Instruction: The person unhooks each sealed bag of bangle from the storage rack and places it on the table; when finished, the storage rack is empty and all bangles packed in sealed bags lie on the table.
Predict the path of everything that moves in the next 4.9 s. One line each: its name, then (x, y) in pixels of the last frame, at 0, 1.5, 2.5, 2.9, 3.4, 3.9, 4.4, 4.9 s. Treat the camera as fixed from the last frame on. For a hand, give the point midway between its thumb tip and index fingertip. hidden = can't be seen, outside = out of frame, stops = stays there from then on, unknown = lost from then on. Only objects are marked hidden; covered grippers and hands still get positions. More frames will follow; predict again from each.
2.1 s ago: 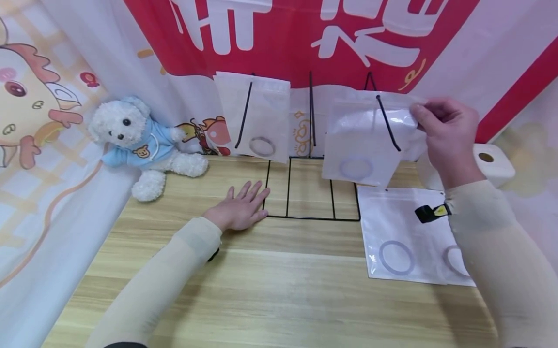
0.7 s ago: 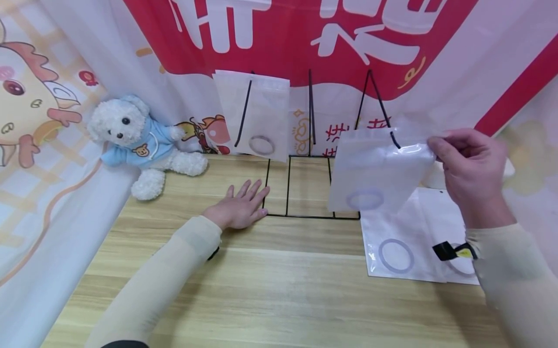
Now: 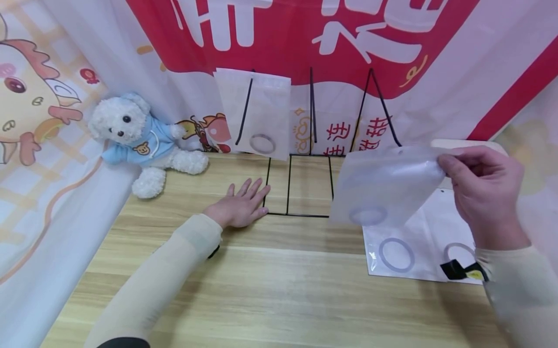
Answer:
sealed bag with lavender bangle: (385, 186) (339, 211) (354, 214) (338, 229) (337, 239) (330, 246) (322, 247) (316, 251)
right hand: (438, 153) (382, 190) (404, 205) (390, 231) (382, 236) (375, 246) (364, 263) (356, 271)

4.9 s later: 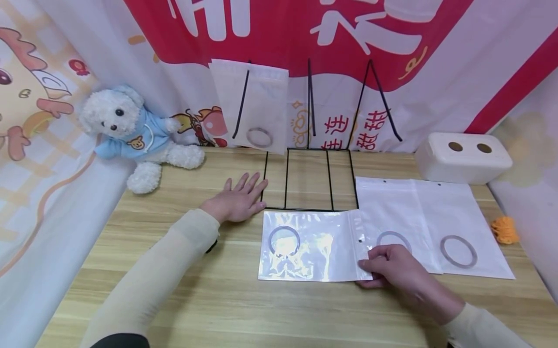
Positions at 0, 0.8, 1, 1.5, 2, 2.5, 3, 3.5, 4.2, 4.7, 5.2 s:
right hand: (354, 265) (352, 267) (352, 267) (364, 261) (370, 213) (358, 189) (351, 188) (348, 191) stops

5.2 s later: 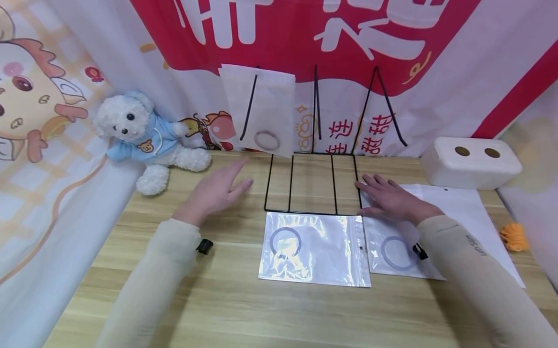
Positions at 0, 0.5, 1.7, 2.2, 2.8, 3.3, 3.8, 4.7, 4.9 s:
sealed bag with brown bangle: (261, 111) (261, 111) (260, 111) (262, 112) (262, 113) (258, 121) (255, 133) (250, 153) (248, 158)
left hand: (247, 167) (232, 143) (219, 78) (220, 80) (220, 80) (215, 84) (210, 94) (203, 116) (200, 121)

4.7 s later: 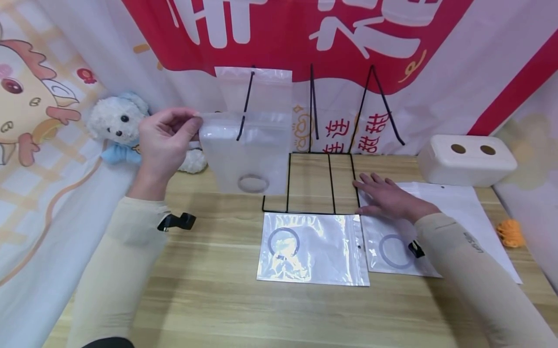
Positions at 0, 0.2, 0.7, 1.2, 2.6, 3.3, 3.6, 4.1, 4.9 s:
sealed bag with brown bangle: (247, 154) (244, 159) (242, 171) (237, 183) (217, 217) (228, 222) (227, 224) stops
left hand: (198, 117) (195, 122) (190, 134) (181, 148) (175, 175) (200, 178) (201, 180) (205, 184) (204, 178)

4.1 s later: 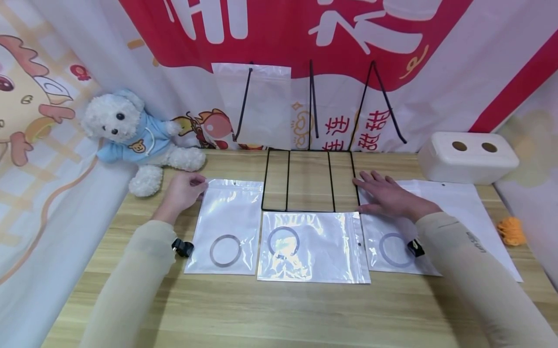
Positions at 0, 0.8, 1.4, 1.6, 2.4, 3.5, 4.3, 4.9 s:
sealed bag with white bangle: (255, 106) (255, 106) (255, 106) (255, 106) (255, 106) (255, 109) (251, 128) (246, 145)
left hand: (203, 183) (202, 177) (202, 161) (203, 152) (209, 84) (212, 70) (204, 87) (199, 104)

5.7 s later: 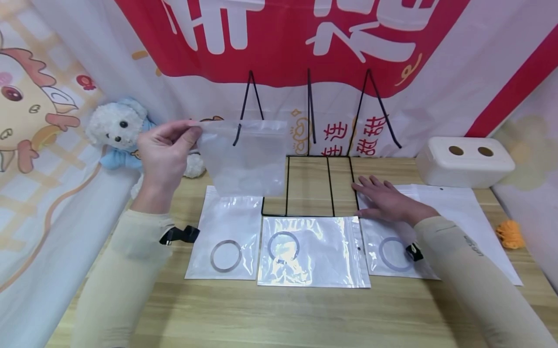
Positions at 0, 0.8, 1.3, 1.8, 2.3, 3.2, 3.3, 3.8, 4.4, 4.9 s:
sealed bag with white bangle: (243, 159) (240, 176) (216, 188) (163, 211) (140, 238) (166, 236) (170, 234) (176, 233) (182, 229) (182, 233)
left hand: (197, 125) (188, 144) (156, 158) (101, 183) (77, 208) (125, 193) (132, 192) (147, 187) (157, 186) (162, 189)

